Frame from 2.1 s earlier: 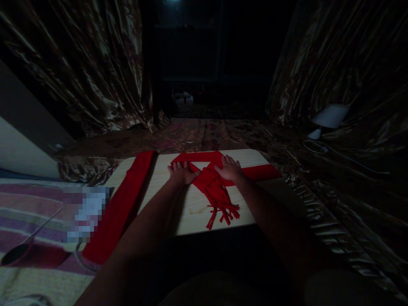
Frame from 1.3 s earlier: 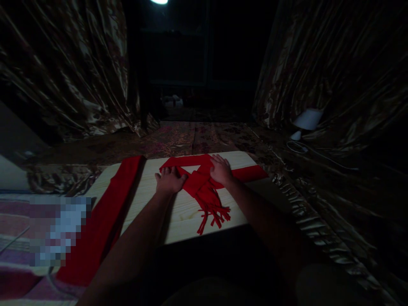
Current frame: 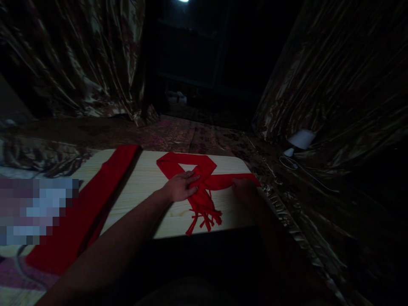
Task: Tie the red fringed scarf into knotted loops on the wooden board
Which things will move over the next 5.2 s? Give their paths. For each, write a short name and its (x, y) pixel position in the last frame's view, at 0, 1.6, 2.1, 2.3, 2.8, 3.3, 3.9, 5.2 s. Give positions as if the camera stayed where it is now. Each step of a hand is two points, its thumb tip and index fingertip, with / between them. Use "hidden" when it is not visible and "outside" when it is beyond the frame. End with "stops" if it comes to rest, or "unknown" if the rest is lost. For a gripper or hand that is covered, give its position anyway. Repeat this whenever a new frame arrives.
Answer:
red fringed scarf: (200, 187) (198, 162) (195, 178) (194, 179) (195, 179) stops
left hand: (197, 188)/(199, 176) (180, 161)/(188, 160) (164, 156)/(178, 156) (161, 157)/(178, 159) (161, 154)/(172, 157) (183, 172)/(181, 172) (185, 182)/(189, 177) (189, 180)/(190, 177)
right hand: (234, 184)/(232, 184) (175, 162)/(180, 145) (161, 190)/(160, 172) (154, 194)/(152, 169) (156, 200)/(152, 182) (199, 161)/(194, 160) (196, 170)/(192, 169) unknown

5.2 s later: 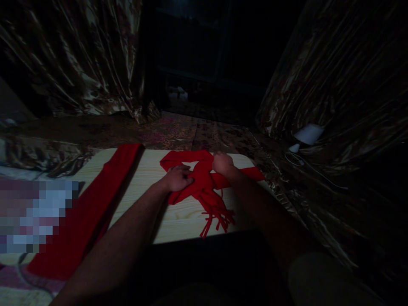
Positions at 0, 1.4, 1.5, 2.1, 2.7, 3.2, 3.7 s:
red fringed scarf: (201, 181) (196, 183) (196, 183) (196, 184) (197, 183) (194, 183) (185, 178)
left hand: (194, 180)/(195, 177) (187, 177)/(182, 179) (186, 176)/(183, 178) (185, 180)/(182, 178) (186, 184)/(184, 181) (177, 179)/(176, 178) (176, 184)/(173, 180)

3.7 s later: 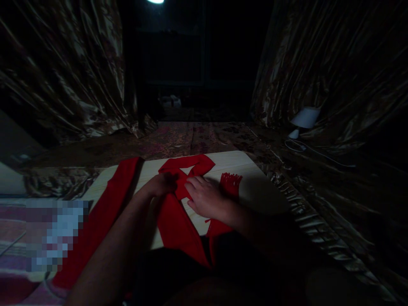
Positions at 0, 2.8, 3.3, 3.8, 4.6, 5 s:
red fringed scarf: (182, 183) (181, 183) (187, 185) (187, 190) (196, 175) (194, 177)
right hand: (190, 199)/(189, 190) (216, 190)/(212, 186) (241, 142)/(240, 142) (241, 170)/(241, 170) unknown

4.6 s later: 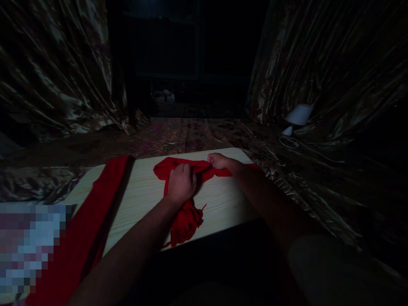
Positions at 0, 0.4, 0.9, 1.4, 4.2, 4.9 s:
red fringed scarf: (191, 174) (189, 176) (189, 180) (191, 180) (185, 192) (201, 182)
left hand: (194, 175)/(193, 173) (207, 184)/(196, 174) (204, 192)/(192, 173) (205, 195)/(198, 178) unknown

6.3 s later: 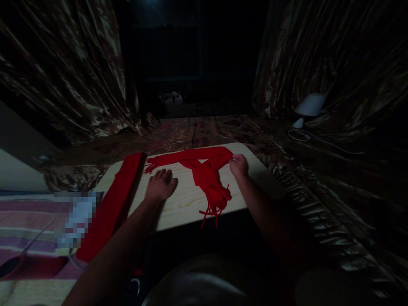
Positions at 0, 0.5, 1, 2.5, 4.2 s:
left hand: (175, 179)/(170, 171) (193, 183)/(190, 168) (207, 184)/(206, 171) (206, 182)/(205, 170) (200, 160)/(199, 150)
right hand: (231, 160)/(231, 157) (222, 179)/(223, 180) (222, 179)/(222, 180) (222, 198)/(211, 192) (219, 154)/(218, 150)

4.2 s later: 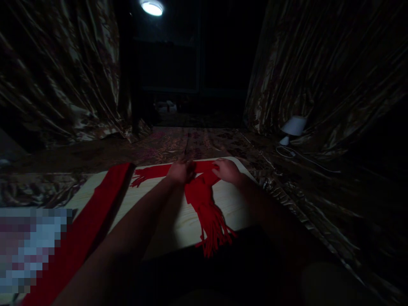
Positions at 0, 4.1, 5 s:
right hand: (214, 170)/(213, 165) (201, 164)/(201, 159) (201, 158)/(205, 157)

